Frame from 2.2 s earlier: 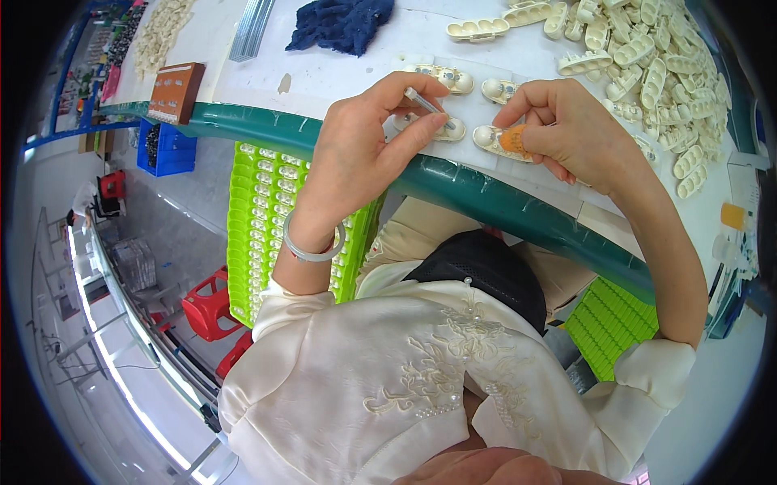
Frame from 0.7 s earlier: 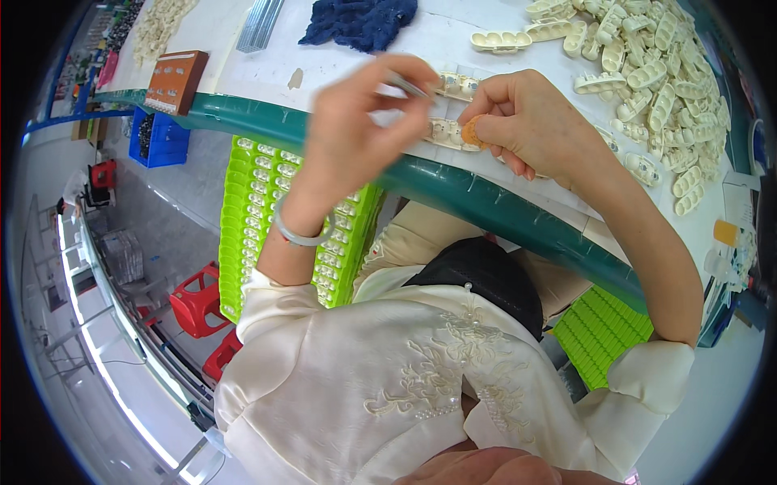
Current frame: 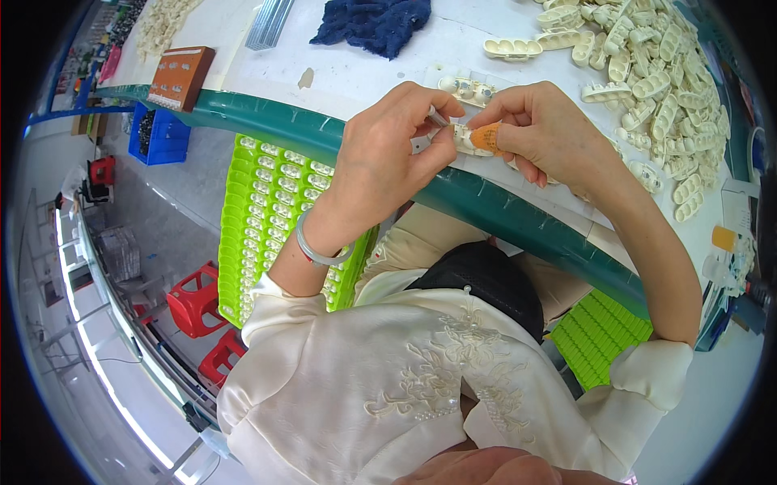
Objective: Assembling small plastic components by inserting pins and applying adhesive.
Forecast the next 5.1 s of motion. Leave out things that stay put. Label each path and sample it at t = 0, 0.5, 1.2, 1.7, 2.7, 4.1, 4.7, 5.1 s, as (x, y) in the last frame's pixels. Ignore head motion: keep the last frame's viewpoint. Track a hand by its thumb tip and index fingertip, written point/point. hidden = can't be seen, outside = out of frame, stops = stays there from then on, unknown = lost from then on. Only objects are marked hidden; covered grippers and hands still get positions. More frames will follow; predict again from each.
thin silver magnet rod: (435, 118) (433, 120) (382, 49) (378, 60) stops
squeeze bottle of amber glue: (722, 241) (722, 241) (722, 241) (722, 241) (722, 226) (602, 157) (544, 137) (542, 137)
left hand: (446, 132)/(452, 110) (445, 131)/(448, 113) (381, 62)/(376, 46) (429, 143)/(431, 123) (434, 145)/(419, 92) (461, 183)/(445, 69) stops
right hand: (488, 139)/(482, 140) (473, 133)/(476, 139) (463, 137)/(475, 141) (469, 145)/(476, 146) (704, 215)/(719, 213) (586, 150)/(620, 119) (519, 129)/(559, 109) (513, 130)/(556, 112)

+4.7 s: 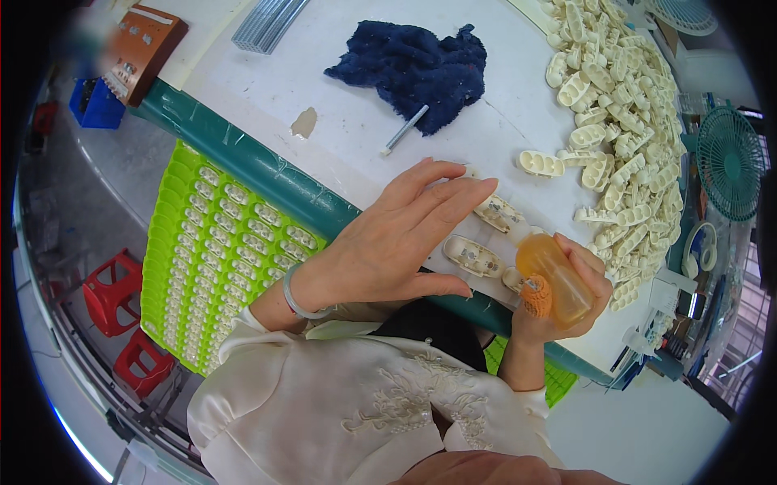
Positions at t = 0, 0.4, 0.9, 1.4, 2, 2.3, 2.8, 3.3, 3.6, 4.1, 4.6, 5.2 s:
squeeze bottle of amber glue: (552, 276) (551, 276) (558, 281) (557, 298) (555, 306) (555, 300) (566, 313) (568, 318) (569, 316) (564, 308) (569, 313) (569, 325)
left hand: (460, 292)/(487, 187) (459, 293)/(489, 187) (460, 297)/(463, 175) (426, 248)/(416, 181) (425, 227)/(427, 181) (501, 189)/(517, 180) (504, 208)/(507, 201) (498, 206)/(505, 202) (500, 208)/(510, 206) (501, 209)/(512, 208) (501, 210)/(503, 205) (493, 209)/(501, 207)
right hand: (537, 267)/(573, 256) (534, 270)/(570, 256) (541, 274)/(577, 261) (535, 292)/(580, 282) (533, 293)/(574, 291) (535, 287)/(576, 285) (538, 304)/(588, 297) (560, 310)/(588, 301) (561, 306)/(587, 297) (551, 300)/(583, 293) (558, 306)/(589, 299) (558, 314)/(587, 314)

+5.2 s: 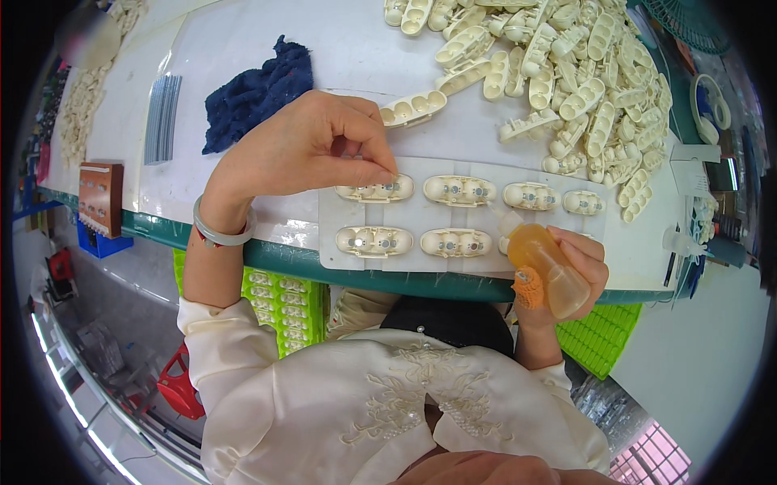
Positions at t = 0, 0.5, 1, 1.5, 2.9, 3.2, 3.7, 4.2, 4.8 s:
squeeze bottle of amber glue: (548, 268) (555, 269) (586, 277) (572, 270) (589, 273) (596, 275) (594, 275) (606, 276) (611, 276)
left hand: (378, 183)/(387, 177) (377, 184)/(385, 176) (373, 186)/(383, 174) (373, 185)/(384, 175) (325, 56)/(334, 52) (331, 60)/(335, 60) (433, 138)/(448, 121) (537, 192)/(545, 184) (536, 186)/(544, 184)
right hand: (522, 261)/(563, 248) (528, 256)/(571, 250) (569, 272)/(603, 259) (546, 266)/(585, 250) (570, 264)/(603, 256) (581, 265)/(609, 261) (575, 268)/(606, 260) (598, 271)/(619, 257) (603, 269)/(622, 253)

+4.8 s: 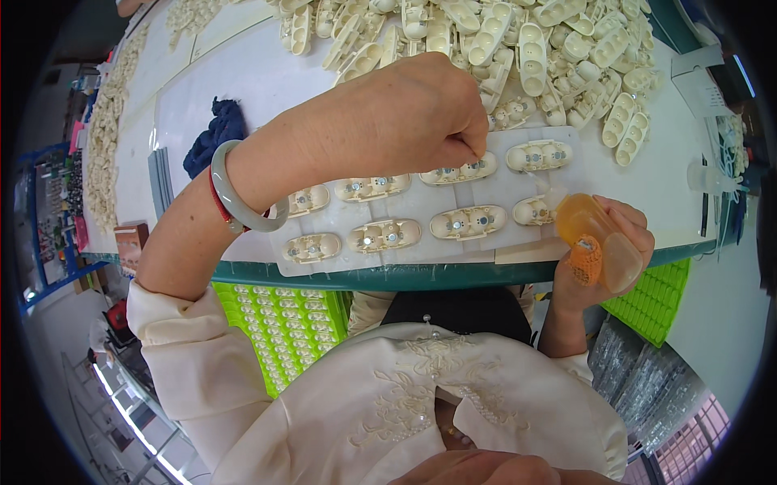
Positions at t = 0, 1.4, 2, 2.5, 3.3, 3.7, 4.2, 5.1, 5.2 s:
squeeze bottle of amber glue: (597, 240) (599, 232) (617, 232) (623, 234) (385, 287) (385, 283) (393, 275) (418, 292) (418, 294)
left hand: (463, 152)/(473, 147) (201, 95)/(193, 79) (215, 99)/(215, 85) (223, 96)/(222, 82) (225, 83)/(221, 77) (225, 88)/(222, 85) (230, 87)/(224, 84) stops
right hand: (580, 234)/(612, 207) (583, 220)/(614, 209) (604, 220)/(633, 211) (601, 217)/(639, 214) (375, 317)/(378, 272) (376, 303)/(379, 266) (374, 294)/(396, 250) (402, 314)/(427, 271) (401, 313)/(422, 276)

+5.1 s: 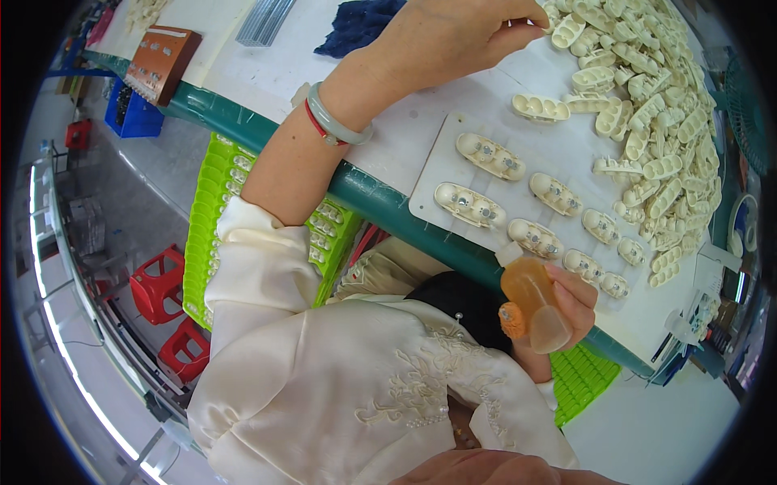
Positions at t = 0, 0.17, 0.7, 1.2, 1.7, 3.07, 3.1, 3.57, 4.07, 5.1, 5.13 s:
squeeze bottle of amber glue: (534, 302) (532, 303) (537, 308) (568, 329) (555, 313) (574, 328) (574, 328) (588, 341) (581, 333) (596, 340) (596, 339)
left hand: (534, 25)/(533, 16) (537, 26)/(537, 17) (543, 32)/(542, 22) (533, 31)/(534, 24) (538, 38)/(538, 30) (508, 40)/(513, 33) (509, 40)/(514, 33) (508, 41)/(514, 33) (501, 38)/(506, 28) (497, 38)/(500, 29) (497, 38)/(499, 29)
right hand: (500, 313)/(555, 290) (496, 311)/(549, 291) (503, 315)/(557, 296) (539, 331)/(585, 322) (531, 317)/(576, 300) (546, 326)/(588, 316) (547, 327)/(588, 316) (567, 338)/(602, 332) (563, 335)/(599, 326) (587, 335)/(611, 331) (586, 335)/(611, 331)

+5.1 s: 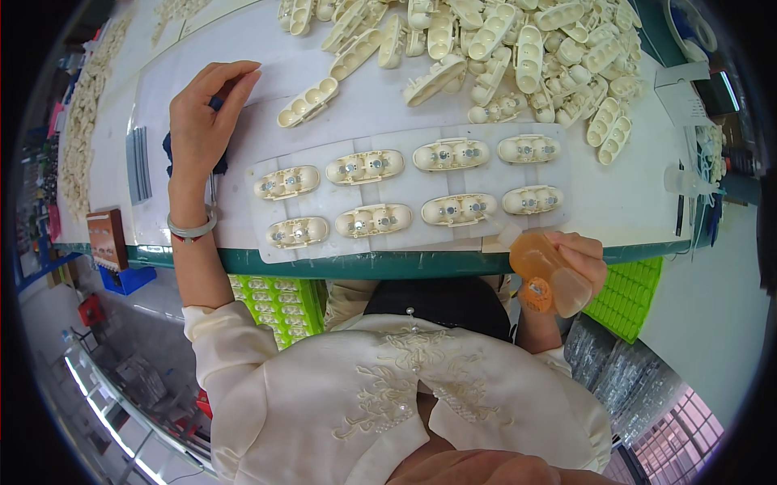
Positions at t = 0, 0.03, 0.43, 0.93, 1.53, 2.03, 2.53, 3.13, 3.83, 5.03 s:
squeeze bottle of amber glue: (549, 272) (548, 271) (557, 271) (594, 271) (591, 264) (589, 259) (606, 261) (604, 259) (606, 234) (667, 108)
left hand: (251, 79)/(252, 67) (251, 79)/(252, 68) (249, 78)/(250, 69) (248, 81)/(249, 72) (247, 83)/(249, 72) (246, 84)/(249, 74) (245, 85)/(247, 74) (244, 85)/(246, 73) (248, 84)/(250, 73) (287, 243)/(270, 212)
right hand: (529, 274)/(569, 250) (528, 274)/(569, 249) (529, 271)/(573, 250) (586, 259)/(606, 251) (575, 254)/(596, 244) (573, 248)/(594, 237) (598, 255)/(608, 241) (589, 256)/(609, 240) (611, 224)/(600, 217) (621, 147)/(664, 140)

